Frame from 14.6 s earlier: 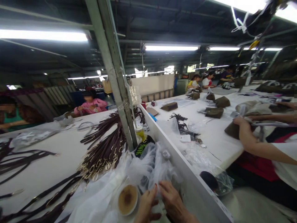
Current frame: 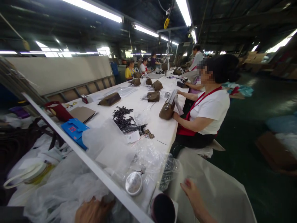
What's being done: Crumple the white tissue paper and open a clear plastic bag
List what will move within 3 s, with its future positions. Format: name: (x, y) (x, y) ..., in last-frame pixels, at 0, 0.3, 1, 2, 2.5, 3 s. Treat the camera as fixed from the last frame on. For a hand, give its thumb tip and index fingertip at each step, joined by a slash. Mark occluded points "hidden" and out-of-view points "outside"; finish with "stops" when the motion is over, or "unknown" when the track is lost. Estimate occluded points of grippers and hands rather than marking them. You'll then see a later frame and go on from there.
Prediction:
clear plastic bag: (157, 164) (155, 165) (160, 161) (164, 163) (161, 169) (159, 164)
right hand: (183, 183)/(183, 182) (169, 168)/(172, 173) (174, 165)/(174, 155) (180, 162)/(180, 162) (171, 171)/(172, 174) (168, 161)/(173, 162)

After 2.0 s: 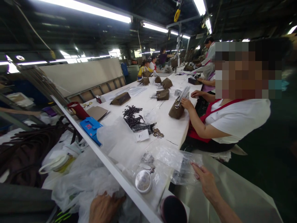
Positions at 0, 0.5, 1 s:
clear plastic bag: (174, 164) (171, 170) (169, 164)
left hand: (117, 197)/(117, 199) (111, 199)/(120, 201) (118, 197)/(119, 199)
right hand: (192, 164)/(191, 164) (182, 173)/(183, 176) (179, 162)/(184, 164)

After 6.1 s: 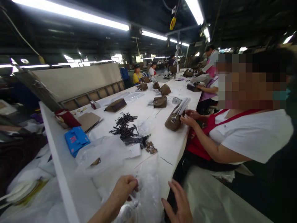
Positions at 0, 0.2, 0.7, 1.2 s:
left hand: (137, 185)/(137, 191) (136, 179)/(135, 186) (146, 197)/(140, 187) (127, 178)/(130, 177)

